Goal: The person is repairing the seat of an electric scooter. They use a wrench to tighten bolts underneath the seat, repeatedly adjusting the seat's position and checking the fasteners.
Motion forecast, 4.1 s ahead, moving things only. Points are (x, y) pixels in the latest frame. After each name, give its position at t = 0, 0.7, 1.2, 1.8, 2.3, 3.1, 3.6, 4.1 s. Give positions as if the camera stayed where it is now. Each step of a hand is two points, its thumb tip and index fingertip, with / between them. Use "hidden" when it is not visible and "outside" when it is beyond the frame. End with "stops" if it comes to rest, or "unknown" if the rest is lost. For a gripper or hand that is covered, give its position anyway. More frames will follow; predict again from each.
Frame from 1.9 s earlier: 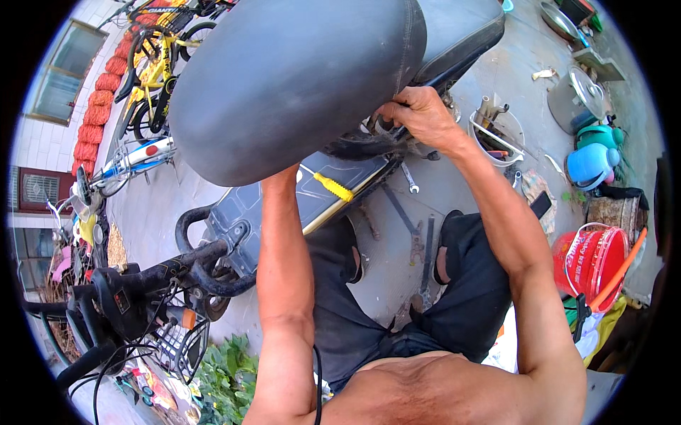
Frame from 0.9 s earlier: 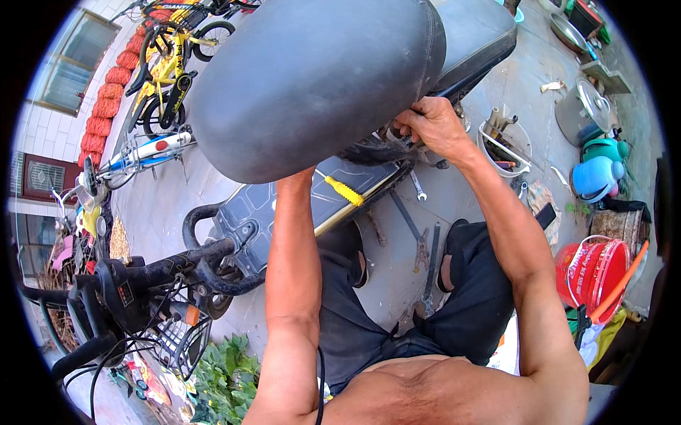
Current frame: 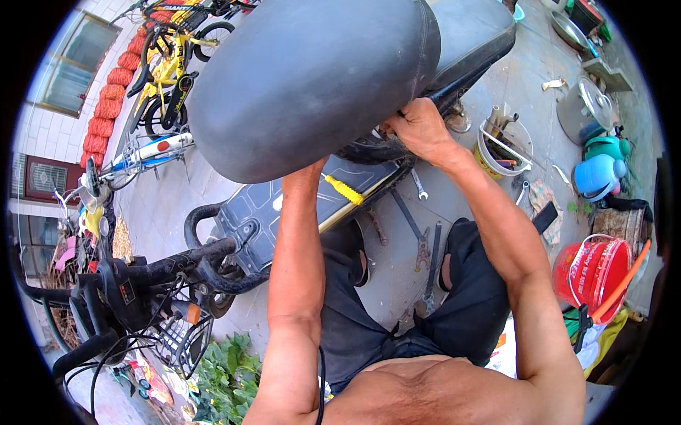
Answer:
left hand: (330, 121)/(311, 98) (331, 117)/(313, 93) (330, 122)/(318, 107) (348, 128)/(354, 130) (332, 126)/(329, 120) (328, 119)/(315, 102) stops
right hand: (380, 115)/(379, 116) (369, 119)/(368, 122) (386, 113)/(383, 107) (390, 129)/(386, 119) (416, 89)/(406, 87) (421, 83)/(411, 81) (420, 80)/(412, 77) (420, 73)/(411, 71)

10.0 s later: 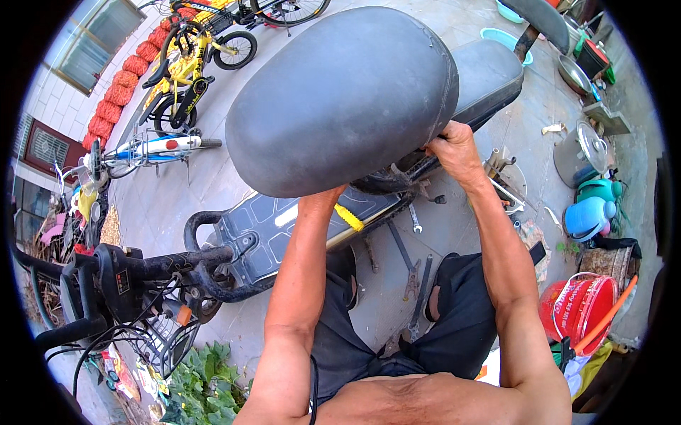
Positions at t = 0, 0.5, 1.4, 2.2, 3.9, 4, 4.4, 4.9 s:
right hand: (423, 137)/(416, 131) (424, 138)/(418, 130) (425, 135)/(416, 131) (421, 137)/(414, 135) (419, 142)/(412, 138) (419, 143)/(412, 138) (411, 140)/(407, 138) (409, 142)/(406, 141)

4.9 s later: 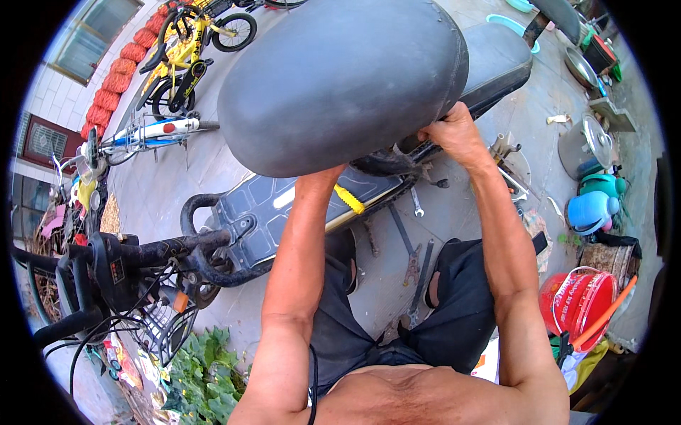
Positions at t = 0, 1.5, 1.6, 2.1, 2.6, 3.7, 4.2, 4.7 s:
left hand: (349, 131)/(338, 111) (340, 137)/(325, 114) (343, 134)/(327, 110) (348, 130)/(335, 106) (352, 129)/(343, 111) stops

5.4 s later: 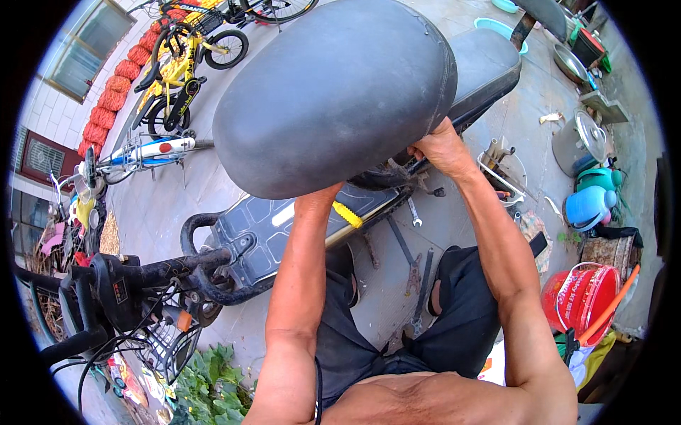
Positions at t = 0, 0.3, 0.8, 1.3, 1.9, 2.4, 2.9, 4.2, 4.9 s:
black padded scooter saddle: (335, 97) (334, 100) (288, 103) (307, 63) (321, 68) (329, 73) (326, 77) (329, 114) (326, 99)
left hand: (345, 149)/(337, 131) (344, 144)/(336, 125) (307, 140)/(300, 127) (319, 113)/(311, 103) (325, 111)/(323, 98) (335, 115)/(330, 99) (337, 119)/(328, 103) (349, 151)/(342, 135) (340, 153)/(333, 135)
right hand: (401, 135)/(398, 138) (400, 139)/(398, 144) (375, 159)/(367, 151) (380, 164)/(375, 158) (370, 158)/(365, 153) (369, 156)/(367, 147) (375, 151)/(373, 142) (384, 149)/(378, 149) (383, 147)/(378, 150)

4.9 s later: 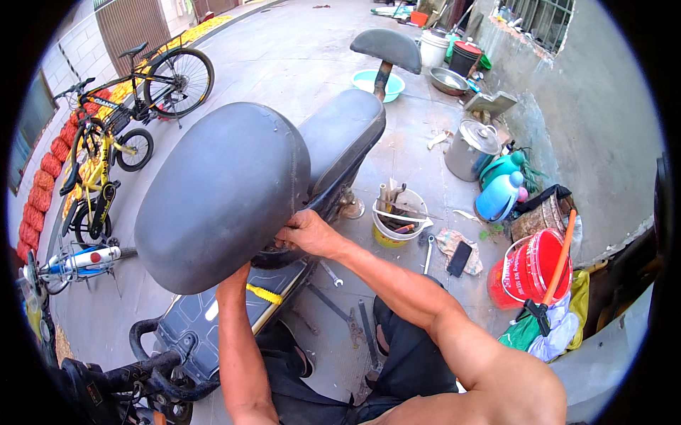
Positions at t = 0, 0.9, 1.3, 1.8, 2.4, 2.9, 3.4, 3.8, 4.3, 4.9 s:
left hand: (244, 242)/(234, 228) (240, 243)/(229, 227) (244, 242)/(230, 223) (245, 239)/(233, 223) (250, 236)/(239, 220) (252, 236)/(236, 216) (262, 231)/(242, 212) (261, 231)/(246, 216) (266, 233)/(245, 211) (270, 232)/(254, 214)
right hand: (274, 230)/(271, 233) (279, 225)/(275, 227) (282, 220)/(277, 217) (283, 223)/(279, 216) (283, 210)/(276, 208) (282, 211)/(278, 205) (294, 214)/(292, 214) (295, 204)/(294, 209) (282, 224)/(282, 233) (269, 238)/(269, 245)

